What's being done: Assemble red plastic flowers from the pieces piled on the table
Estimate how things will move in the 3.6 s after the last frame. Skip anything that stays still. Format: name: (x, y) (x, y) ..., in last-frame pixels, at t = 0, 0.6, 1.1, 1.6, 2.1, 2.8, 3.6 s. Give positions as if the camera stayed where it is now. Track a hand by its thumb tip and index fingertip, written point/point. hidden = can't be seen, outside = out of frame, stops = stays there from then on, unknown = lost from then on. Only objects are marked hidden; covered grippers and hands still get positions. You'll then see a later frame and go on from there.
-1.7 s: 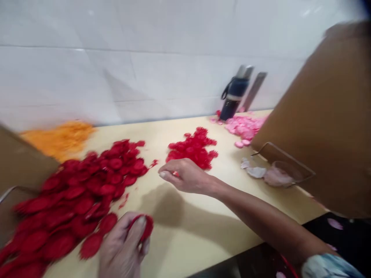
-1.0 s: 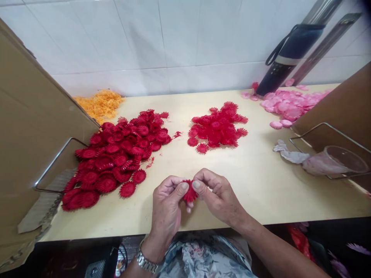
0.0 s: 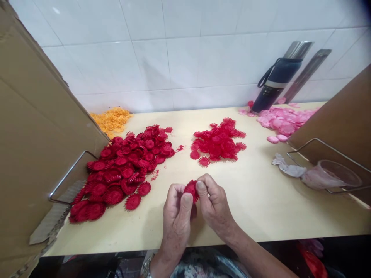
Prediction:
stack of red flower pieces: (191, 191) (191, 201) (197, 195) (199, 201) (191, 194) (201, 196) (195, 195)
left hand: (187, 192)/(190, 200) (186, 191)/(185, 210) (194, 188)/(195, 206) (193, 191)/(191, 207) (193, 192)/(194, 206) (194, 194)/(192, 208) (198, 195)/(201, 205)
right hand: (197, 184)/(196, 197) (197, 199)/(199, 214) (205, 191)/(205, 207) (200, 189)/(202, 197) (200, 195)/(199, 207) (203, 187)/(205, 194) (201, 188)/(205, 204)

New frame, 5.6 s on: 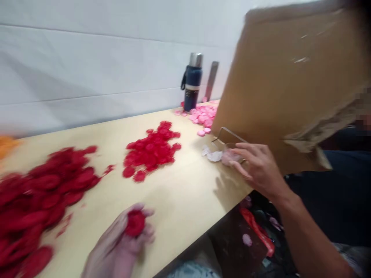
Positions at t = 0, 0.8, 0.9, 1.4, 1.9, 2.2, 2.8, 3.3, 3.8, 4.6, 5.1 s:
stack of red flower pieces: (135, 223) (119, 236) (118, 236) (108, 248) (109, 261) (110, 259) (120, 254) (114, 249) (110, 246) hidden hidden
left hand: (134, 216)/(141, 207) (111, 225)/(124, 214) (111, 226)/(125, 216) (117, 237)/(119, 227) (117, 245)/(121, 248) (123, 245)/(125, 225) (119, 243)/(125, 249) (106, 245)/(113, 269) (108, 232)/(115, 220) (38, 236)/(74, 195) (48, 246)/(101, 191)
right hand: (228, 164)/(225, 155) (136, 252)/(127, 234) (133, 251)/(125, 230) (139, 247)/(124, 239) (138, 243)/(123, 244) (120, 248)/(119, 252) (126, 241)/(128, 254) (121, 235)/(124, 253) (118, 233)/(122, 235) outside/(76, 215) (97, 216)/(103, 182)

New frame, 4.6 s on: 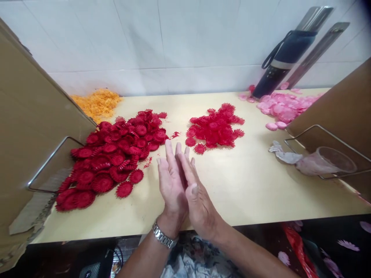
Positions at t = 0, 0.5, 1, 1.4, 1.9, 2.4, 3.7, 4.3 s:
stack of red flower pieces: hidden hidden hidden hidden hidden (185, 168) (199, 188) hidden
left hand: (157, 155)/(170, 139) (168, 164)/(190, 143) (176, 169)/(205, 147) (178, 171)/(201, 147) (170, 161)/(195, 147) (184, 165)/(186, 160) (198, 181)/(197, 178) (197, 171)/(198, 159)
right hand: (186, 188)/(178, 153) (198, 158)/(189, 137) (211, 139)/(200, 124) (212, 139)/(202, 124) (192, 150)/(189, 128) (199, 148)/(191, 143) (203, 182)/(205, 189) (197, 157)/(186, 148)

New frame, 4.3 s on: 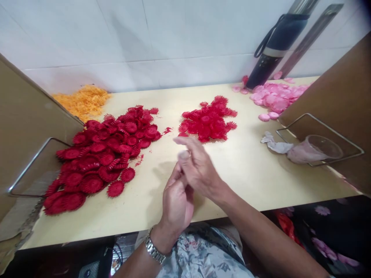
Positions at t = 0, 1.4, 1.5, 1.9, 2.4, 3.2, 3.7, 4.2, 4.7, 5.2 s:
stack of red flower pieces: hidden hidden hidden hidden hidden hidden (189, 176) (182, 167) (189, 169) (187, 182)
left hand: (187, 166)/(189, 154) (138, 160)/(159, 123) (136, 159)/(156, 124) (143, 157)/(160, 123) (139, 165)/(159, 123) (136, 156)/(155, 129) (155, 150)/(174, 131) (170, 153)/(174, 150) (186, 166)/(187, 156) (191, 183)/(193, 168)
right hand: (184, 152)/(175, 144) (193, 144)/(186, 128) (188, 150)/(181, 132) (190, 149)/(183, 126) (197, 143)/(188, 126) (188, 155)/(184, 128) (198, 133)/(194, 114) (179, 152)/(173, 148) (186, 172)/(183, 169) (194, 174)/(183, 173)

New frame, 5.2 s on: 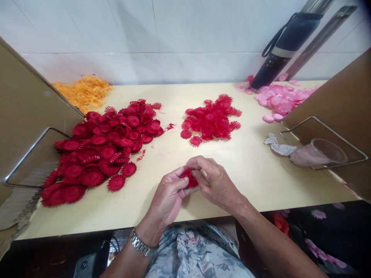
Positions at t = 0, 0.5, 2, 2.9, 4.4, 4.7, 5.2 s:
stack of red flower pieces: (190, 178) (188, 178) (193, 180) (192, 179) (215, 155) (193, 164) (189, 177)
red fringed flower piece: hidden hidden hidden (214, 165) hidden (227, 141) (227, 141)
left hand: (194, 180)/(197, 165) (190, 177)/(191, 166) (198, 180)/(198, 172) (206, 172)/(204, 167) (209, 165)/(211, 163) (194, 165)/(201, 161) (194, 168)/(196, 169)
right hand: (197, 171)/(186, 170) (190, 180)/(189, 174) (195, 177)/(195, 182) (207, 161)/(215, 171) (220, 151)/(215, 148) (212, 172)/(206, 169) (199, 177)/(198, 179)

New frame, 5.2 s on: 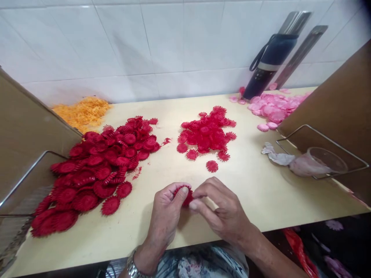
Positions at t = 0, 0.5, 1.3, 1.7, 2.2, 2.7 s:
left hand: (190, 187)/(193, 188) (189, 195)/(194, 183) (190, 195)/(190, 187) (193, 196)/(197, 183) (188, 195)/(191, 187) (191, 196)/(193, 184)
right hand: (195, 197)/(194, 200) (192, 197)/(194, 199) (222, 166)/(220, 174) (194, 195)/(195, 199) (221, 165)/(220, 171) (196, 194)/(193, 204)

